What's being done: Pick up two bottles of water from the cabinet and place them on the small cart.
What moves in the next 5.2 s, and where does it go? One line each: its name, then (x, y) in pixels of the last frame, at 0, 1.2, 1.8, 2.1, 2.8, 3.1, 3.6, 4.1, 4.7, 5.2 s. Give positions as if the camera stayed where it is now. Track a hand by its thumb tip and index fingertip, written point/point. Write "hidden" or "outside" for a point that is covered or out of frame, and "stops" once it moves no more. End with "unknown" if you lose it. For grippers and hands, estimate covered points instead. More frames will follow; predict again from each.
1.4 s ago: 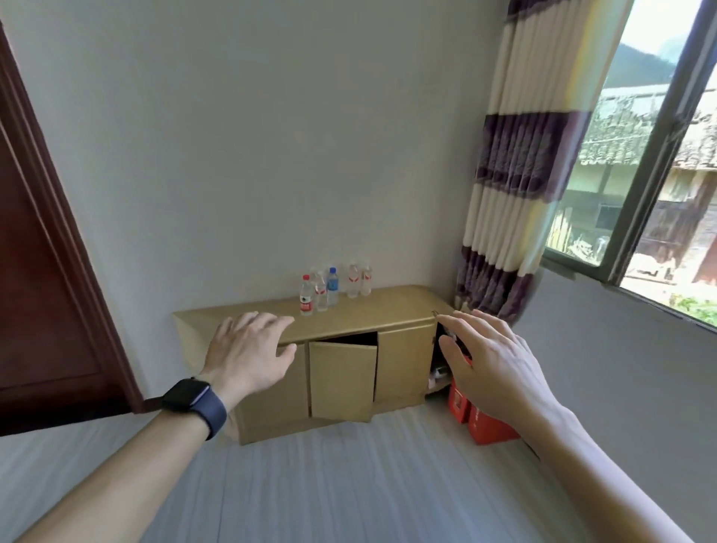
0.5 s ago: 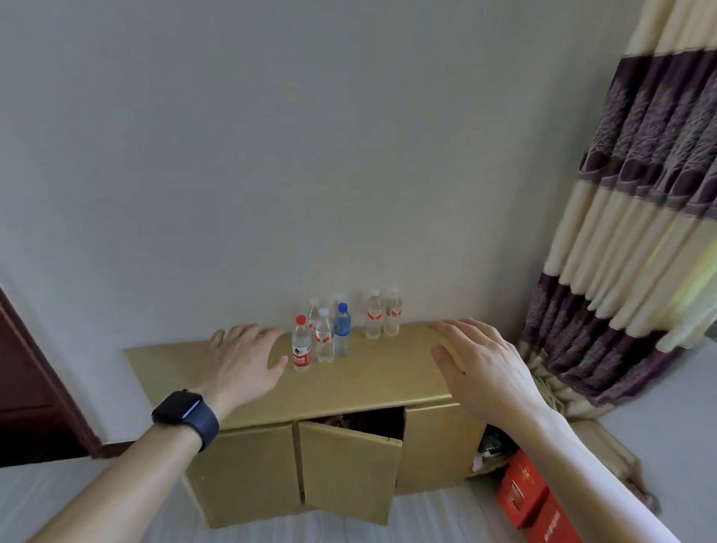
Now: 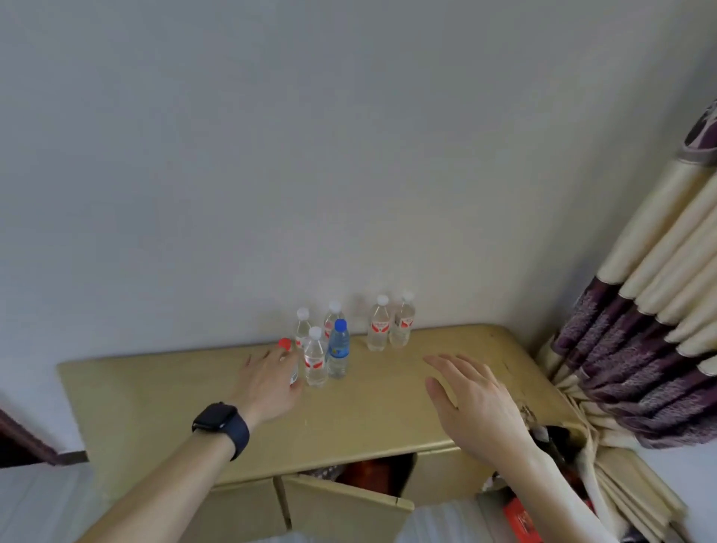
white-capped water bottle with red label: (379, 324) (387, 323) (394, 332) (435, 379) outside hidden hidden hidden hidden hidden
white-capped water bottle with red label: (402, 320) (398, 321) (426, 347) (484, 422) hidden hidden hidden hidden hidden hidden
left hand: (303, 375)/(303, 349) (388, 301)/(386, 295) (402, 316)/(397, 311) (453, 356)/(450, 346) unknown
right hand: (430, 378)/(425, 352) (401, 294)/(407, 296) (437, 323)/(450, 325) (511, 394)/(524, 407) unknown

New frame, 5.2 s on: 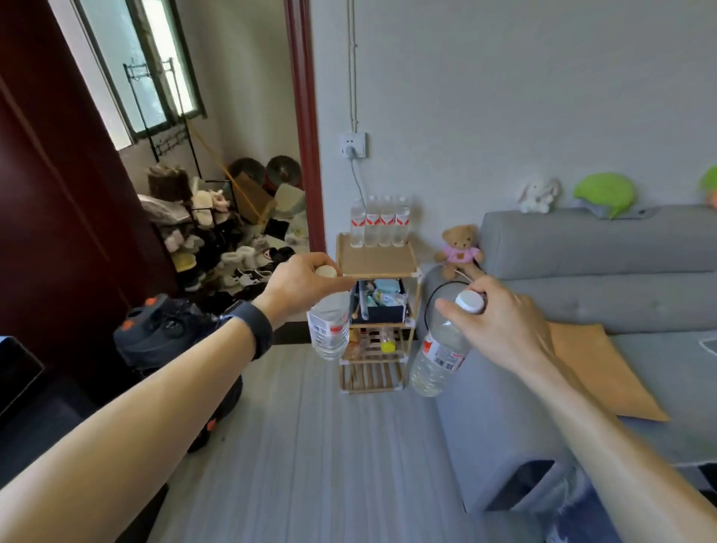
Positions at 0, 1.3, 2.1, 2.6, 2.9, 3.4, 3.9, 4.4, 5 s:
white-capped water bottle with red label: (329, 319) (353, 220) (358, 215) (357, 220) (359, 220) (358, 223) stops
white-capped water bottle with red label: (444, 347) (380, 223) (373, 211) (373, 216) (376, 217) (375, 221) stops
left hand: (356, 278)/(339, 280) (361, 207)/(353, 209) (366, 206)/(361, 206) (366, 222)/(354, 214) (365, 225)/(357, 213) (366, 229)/(351, 216) (363, 231)/(354, 225) stops
right hand: (439, 299)/(467, 302) (379, 210)/(388, 211) (367, 201)/(375, 207) (368, 222)/(372, 211) (368, 222)/(376, 212) (367, 227)/(374, 217) (367, 231)/(375, 224) stops

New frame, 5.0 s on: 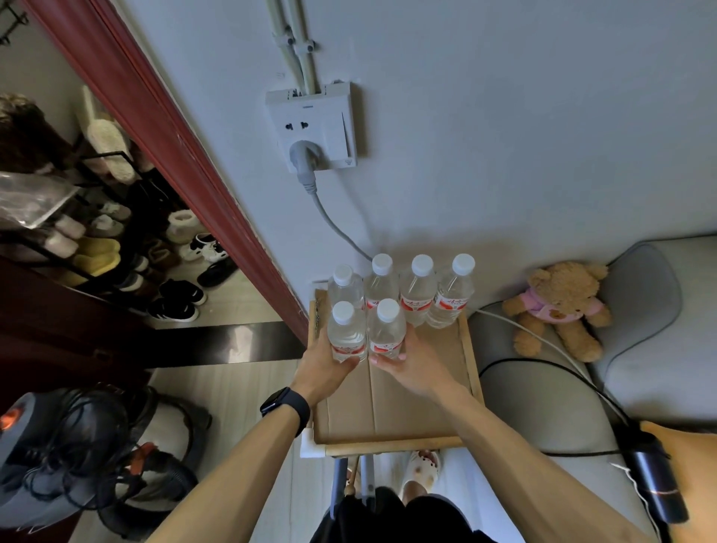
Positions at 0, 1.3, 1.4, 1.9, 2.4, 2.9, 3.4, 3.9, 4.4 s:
left hand: (364, 353)/(341, 323) outside unknown
right hand: (368, 356)/(385, 316) outside unknown

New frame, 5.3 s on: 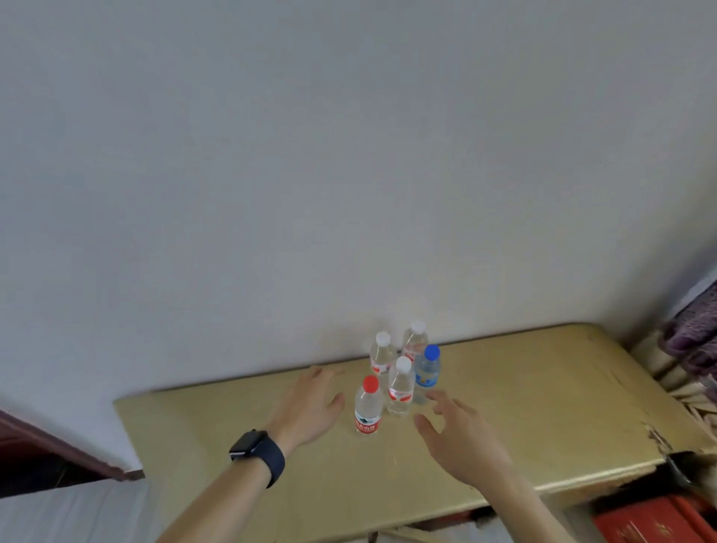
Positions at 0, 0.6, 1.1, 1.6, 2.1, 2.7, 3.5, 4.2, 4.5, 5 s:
white-capped water bottle with red label: (382, 356) (388, 346) (369, 349) (501, 426) hidden hidden hidden hidden hidden hidden
white-capped water bottle with red label: (400, 386) (394, 391) (416, 416) outside hidden hidden hidden hidden hidden hidden
left hand: (342, 394)/(346, 367) (393, 341)/(389, 336) (380, 327)/(373, 318) (551, 396)/(533, 381) unknown
right hand: (417, 415)/(421, 392) (396, 366)/(411, 352) (428, 376)/(444, 384) outside unknown

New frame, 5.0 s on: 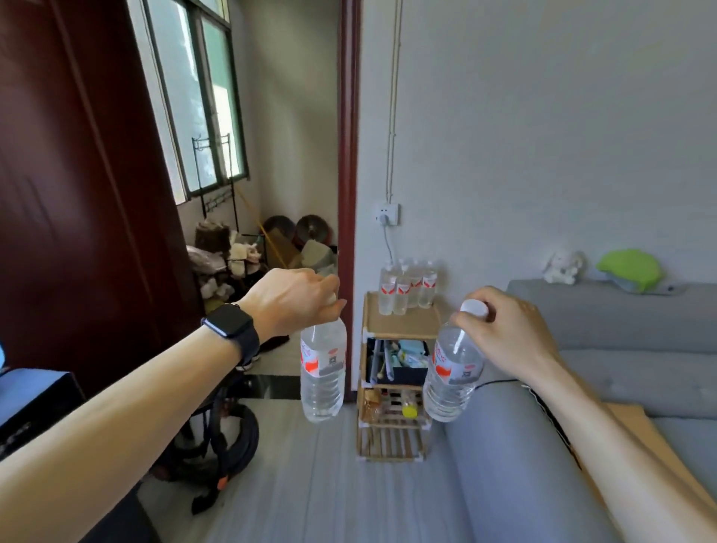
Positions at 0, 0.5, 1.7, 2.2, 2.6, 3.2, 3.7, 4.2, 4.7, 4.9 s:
white-capped water bottle with red label: (323, 365) (369, 268) (420, 283) stops
white-capped water bottle with red label: (454, 365) (436, 268) (437, 271) (436, 269) (441, 271) (443, 262) (436, 268) stops
left hand: (343, 295)/(322, 293) (381, 236)/(368, 236) (421, 269)/(419, 271) (430, 269)/(424, 268) (423, 275)/(421, 269) (418, 273)/(414, 270) stops
right hand: (453, 316)/(461, 316) (443, 250)/(448, 252) (436, 273)/(445, 279) (428, 278)/(436, 280) (434, 286)/(436, 286) (437, 273)/(443, 273) (429, 273)/(431, 279) (430, 270)/(435, 271) stops

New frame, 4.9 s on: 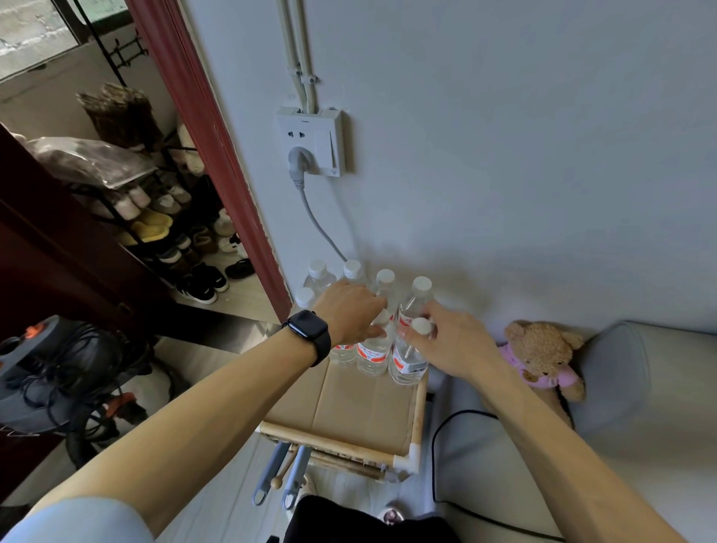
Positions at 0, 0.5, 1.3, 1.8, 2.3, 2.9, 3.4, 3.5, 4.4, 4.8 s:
white-capped water bottle with red label: (411, 352) (413, 349) (411, 347) (412, 349) (414, 348) (388, 380) hidden hidden hidden hidden
left hand: (385, 324)/(372, 307) (385, 321)/(377, 304) (385, 322)/(376, 303) (386, 323)/(376, 300) (379, 326)/(383, 289) outside unknown
right hand: (401, 328)/(419, 322) (406, 325)/(420, 317) (401, 320)/(416, 316) (406, 331)/(419, 319) (413, 340)/(429, 306) (219, 487)/(214, 471) unknown

